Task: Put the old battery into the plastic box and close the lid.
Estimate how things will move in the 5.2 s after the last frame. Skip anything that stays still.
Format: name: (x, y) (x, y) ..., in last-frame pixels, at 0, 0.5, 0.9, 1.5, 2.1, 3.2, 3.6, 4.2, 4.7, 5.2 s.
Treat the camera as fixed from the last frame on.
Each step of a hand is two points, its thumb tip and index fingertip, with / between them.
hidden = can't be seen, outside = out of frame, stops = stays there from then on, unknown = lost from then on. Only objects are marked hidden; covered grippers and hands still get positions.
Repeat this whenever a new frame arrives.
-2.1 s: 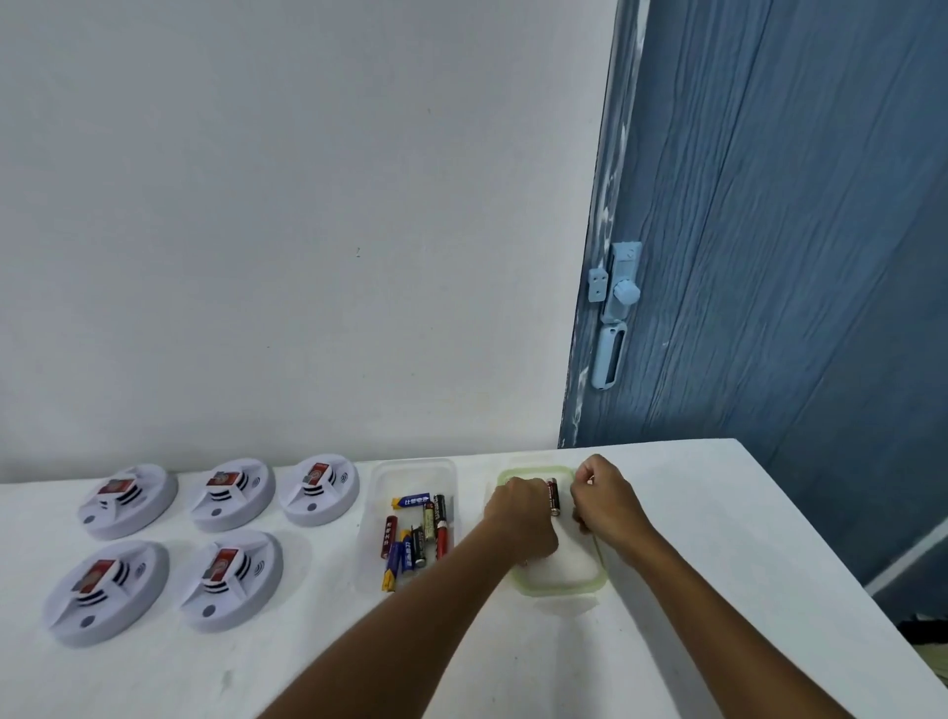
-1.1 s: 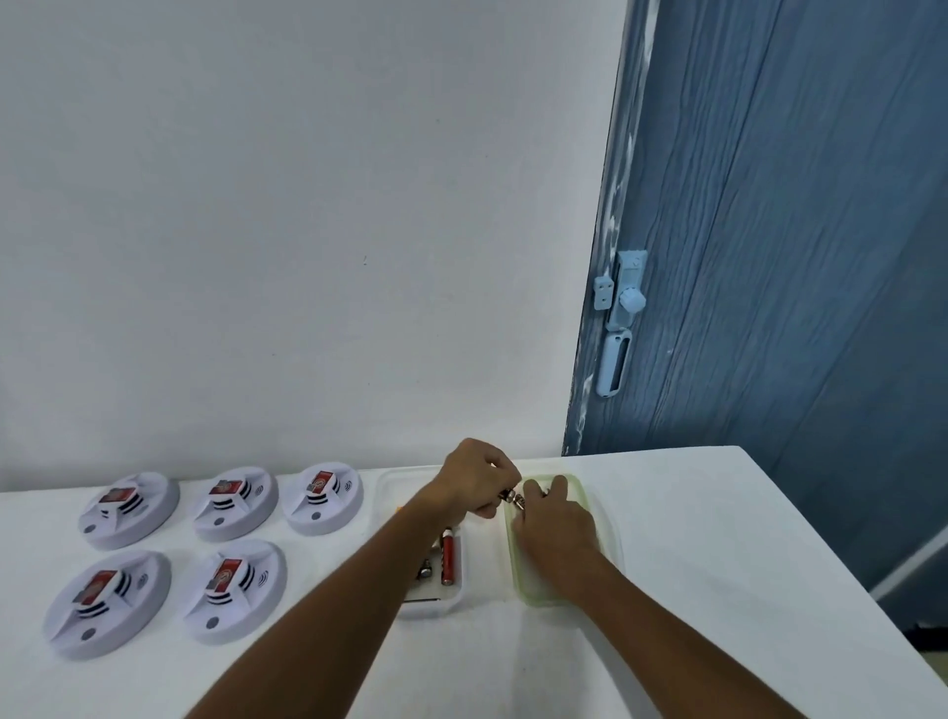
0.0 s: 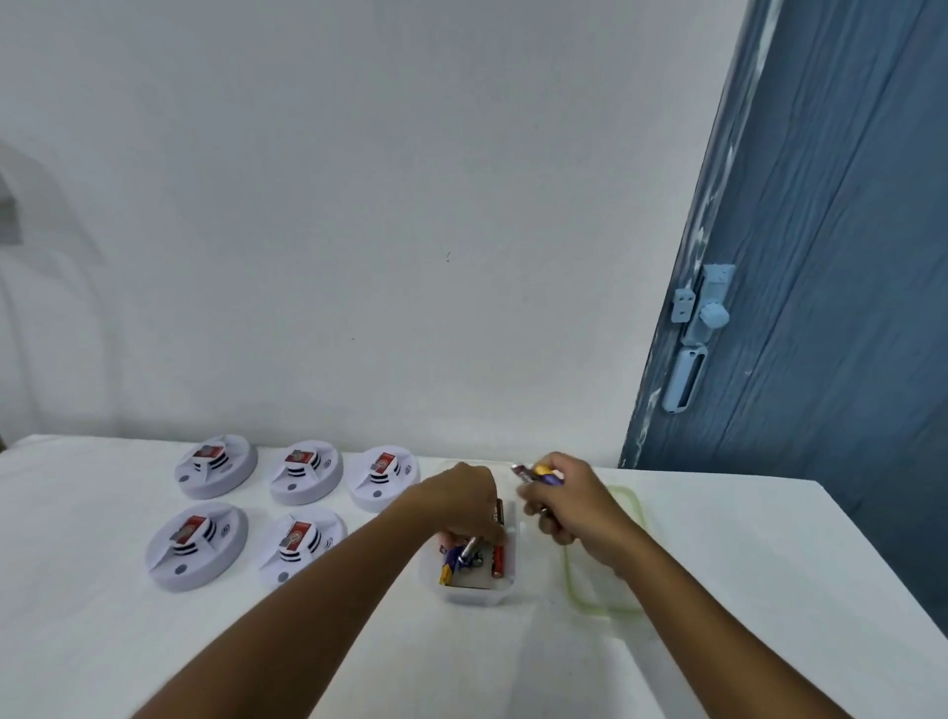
clear lid with green rim: (607, 550) (607, 550) (607, 550) (607, 550) (607, 550) (469, 512) (470, 523) (469, 525) (471, 524) (481, 537)
bunch of blue and yellow batteries: (541, 477) (470, 512) (479, 530) hidden hidden hidden hidden hidden hidden hidden
single blue battery: hidden hidden (608, 565) (476, 506) hidden hidden hidden hidden hidden hidden
left hand: (499, 535)/(480, 524) (445, 485)/(454, 479) (474, 491)/(491, 486) (470, 509)/(470, 488) (552, 506)/(562, 491) (432, 486)/(420, 488) (437, 508)/(412, 511) (468, 484)/(475, 482) (447, 502)/(462, 489) (459, 595)/(467, 568)
right hand: (524, 491)/(533, 487) (489, 500)/(485, 500) (606, 545)/(605, 536) (490, 506)/(480, 500) (651, 532)/(664, 510) (517, 516)/(532, 491) (517, 522)/(532, 498) (453, 607)/(446, 526) (488, 501)/(479, 497) (452, 486)/(448, 465)

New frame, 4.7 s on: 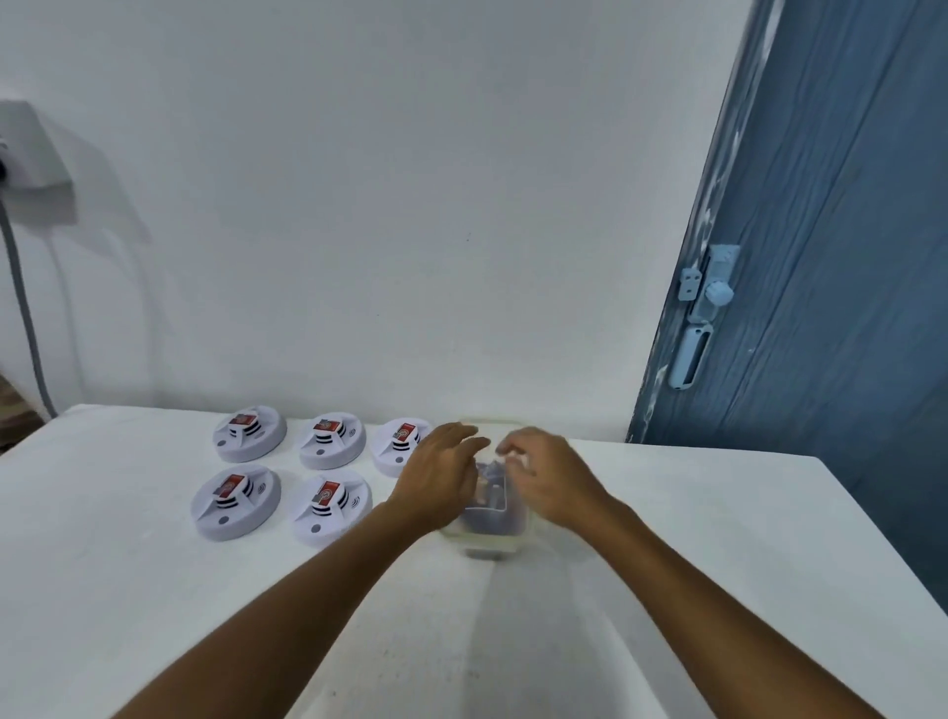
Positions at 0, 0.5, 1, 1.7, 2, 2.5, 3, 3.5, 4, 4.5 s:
left hand: (466, 462)/(479, 454) (477, 542)/(484, 521) (477, 537)/(472, 476) (474, 540)/(464, 493) (477, 541)/(473, 486) (477, 501)/(480, 456) (502, 559)/(479, 450) (503, 553)/(480, 450) (488, 542)/(495, 488) (478, 516)/(460, 453)
right hand: (504, 460)/(495, 459) (470, 450)/(465, 433) (500, 485)/(535, 443) (498, 539)/(497, 463) (489, 542)/(494, 456) (523, 515)/(532, 495) (511, 550)/(525, 488) (516, 509)/(526, 486) (497, 446)/(499, 426) (510, 534)/(544, 444)

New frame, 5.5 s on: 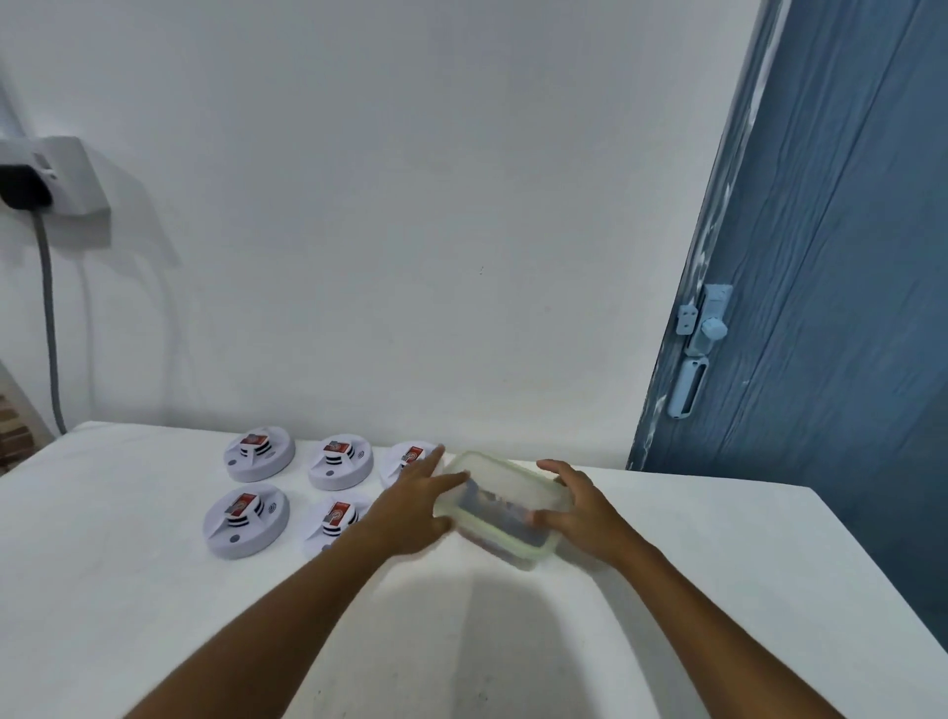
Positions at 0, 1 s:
left hand: (452, 518)/(463, 468) (455, 493)/(467, 483)
right hand: (522, 517)/(535, 468) (516, 524)/(522, 505)

